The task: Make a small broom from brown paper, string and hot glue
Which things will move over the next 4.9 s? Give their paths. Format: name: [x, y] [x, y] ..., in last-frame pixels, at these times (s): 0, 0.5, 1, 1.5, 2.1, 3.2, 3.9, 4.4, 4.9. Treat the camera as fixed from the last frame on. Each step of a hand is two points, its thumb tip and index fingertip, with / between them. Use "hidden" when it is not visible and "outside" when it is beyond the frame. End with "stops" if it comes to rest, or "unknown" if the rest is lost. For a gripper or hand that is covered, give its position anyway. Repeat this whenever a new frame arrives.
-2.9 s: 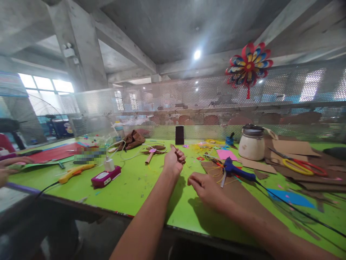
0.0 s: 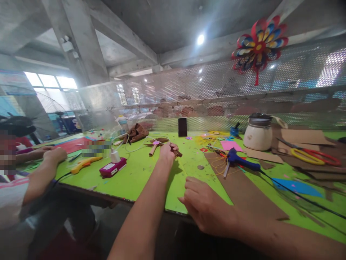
folded brown paper strip: [176, 152] [176, 150] [176, 148] [176, 145] [191, 162] [182, 150] [190, 154] [194, 143] [180, 143]
yellow string: [183, 172] [177, 176] [176, 177] [180, 191] [190, 201] [190, 193] [192, 204] [199, 194] [192, 189]
right hand: [183, 201]/[188, 214] [180, 217]/[188, 234] [187, 216]/[199, 232] [221, 158]/[233, 180] [207, 136]/[204, 140] unknown

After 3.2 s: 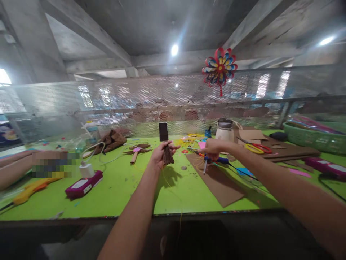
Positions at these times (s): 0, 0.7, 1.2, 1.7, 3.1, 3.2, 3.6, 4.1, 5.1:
folded brown paper strip: [167, 155] [175, 158] [178, 147] [165, 148] [157, 154] [157, 154] [159, 153] [158, 153] [160, 157]
yellow string: [177, 195] [181, 205] [185, 194] [178, 191] [175, 185] [175, 190] [177, 193] [174, 194] [181, 204]
left hand: [169, 143]/[170, 142] [177, 144]/[178, 144] [181, 142]/[182, 144] [163, 142]/[166, 143] [156, 146]/[154, 149] [155, 146]/[154, 149] [157, 144]/[156, 148] [155, 144]/[155, 148] [160, 148]/[157, 152]

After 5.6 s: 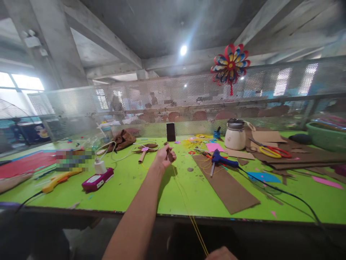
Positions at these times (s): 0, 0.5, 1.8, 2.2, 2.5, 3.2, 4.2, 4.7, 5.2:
folded brown paper strip: [169, 154] [187, 149] [182, 166] [180, 175] [183, 179] [184, 178] [193, 162] [196, 160] [196, 161]
yellow string: [188, 208] [192, 205] [183, 203] [171, 209] [167, 210] [164, 206] [163, 198] [167, 194] [167, 197]
left hand: [169, 145]/[170, 148] [193, 153]/[192, 154] [177, 173]/[174, 175] [175, 182]/[173, 187] [177, 184]/[179, 189] [186, 182]/[185, 186] [200, 167]/[197, 170] [201, 163]/[199, 167] [200, 164]/[198, 169]

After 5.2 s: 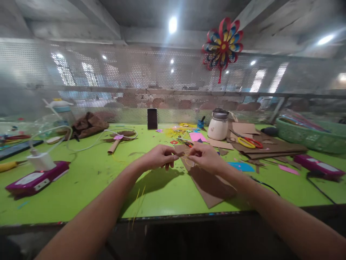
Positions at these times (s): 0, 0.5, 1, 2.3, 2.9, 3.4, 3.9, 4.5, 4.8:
yellow string: [189, 158] [191, 157] [191, 161] [192, 163] [191, 161] [194, 166] [197, 165] [195, 164] [199, 164]
right hand: [190, 158]/[190, 160] [196, 150]/[191, 154] [194, 163]/[196, 164] [190, 160]/[192, 163] [192, 158]/[185, 155] [197, 152]/[198, 158] [201, 146]/[204, 151] [210, 139]/[213, 143] [219, 132]/[215, 134]

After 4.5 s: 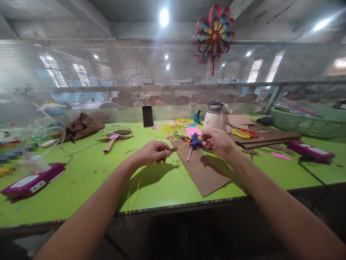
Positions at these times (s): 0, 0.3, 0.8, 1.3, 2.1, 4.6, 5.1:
folded brown paper strip: [170, 151] [172, 152] [176, 153] [175, 156] [176, 156] [172, 152] [171, 150]
yellow string: [132, 195] [133, 194] [133, 192] [134, 195] [137, 194] [139, 191] [141, 192]
yellow string: [188, 156] [191, 156] [188, 166] [191, 149] [180, 159] [191, 156] [191, 156]
small tan paper piece: [216, 136] [216, 136] [216, 136] [216, 136] [216, 136] hidden [221, 111]
right hand: [203, 131]/[206, 135] [211, 123]/[207, 126] [182, 157]/[174, 158] [202, 140]/[201, 141] [185, 157]/[185, 163] unknown

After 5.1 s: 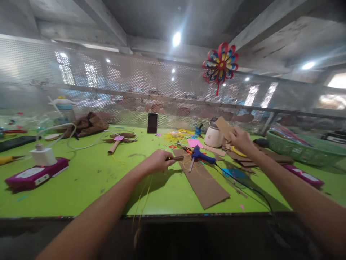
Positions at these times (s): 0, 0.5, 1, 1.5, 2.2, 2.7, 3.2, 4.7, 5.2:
folded brown paper strip: [176, 158] [176, 157] [176, 172] [170, 188] [171, 186] [170, 182] [171, 154] hidden [173, 162]
yellow string: [143, 197] [143, 200] [140, 203] [132, 226] [131, 224] [132, 214] [148, 182] hidden hidden
small tan paper piece: [225, 129] [181, 181] [177, 185] [177, 191] [177, 186] [179, 185] [179, 180] hidden hidden
large tan paper piece: [240, 138] [240, 138] [240, 138] [240, 138] [240, 138] [240, 138] [240, 138] [236, 135] [258, 119]
left hand: [175, 162]/[173, 166] [173, 162]/[175, 161] [172, 173]/[173, 174] [167, 188]/[164, 190] [169, 185]/[169, 188] [169, 181]/[167, 183] [179, 155]/[174, 157] unknown
right hand: [230, 136]/[227, 136] [193, 192]/[189, 193] [185, 194]/[182, 197] [185, 202]/[181, 205] [180, 204]/[182, 203] [184, 196]/[182, 196] [185, 197]/[186, 203] [245, 141]/[246, 139] [268, 123]/[266, 129]

